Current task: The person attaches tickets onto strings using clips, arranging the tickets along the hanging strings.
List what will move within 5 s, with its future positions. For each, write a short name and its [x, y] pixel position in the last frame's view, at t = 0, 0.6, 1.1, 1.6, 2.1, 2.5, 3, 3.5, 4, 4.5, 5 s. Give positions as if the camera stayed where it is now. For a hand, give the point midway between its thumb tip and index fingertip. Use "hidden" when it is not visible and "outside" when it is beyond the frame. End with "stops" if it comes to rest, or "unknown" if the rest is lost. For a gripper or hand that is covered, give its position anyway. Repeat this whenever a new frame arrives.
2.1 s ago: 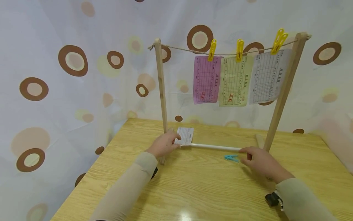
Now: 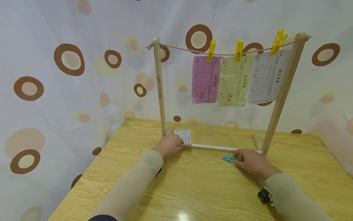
white ticket: [183, 138] [190, 149] [191, 158] [190, 158] [190, 159] [188, 158] [188, 156] [184, 149] [183, 136] [181, 118] [178, 98]
blue clip: [230, 160] [231, 162] [231, 163] [230, 163] [231, 163] [230, 162] [235, 155] [232, 144] [230, 131] [223, 107] [212, 75]
left hand: [187, 145] [192, 160] [194, 164] [190, 144] [188, 142] [187, 138] [187, 133] [185, 129] [183, 120] [177, 100] [174, 79]
right hand: [234, 158] [236, 162] [235, 162] [235, 162] [235, 162] [234, 161] [235, 151] [235, 139] [233, 129] [227, 105] [218, 76]

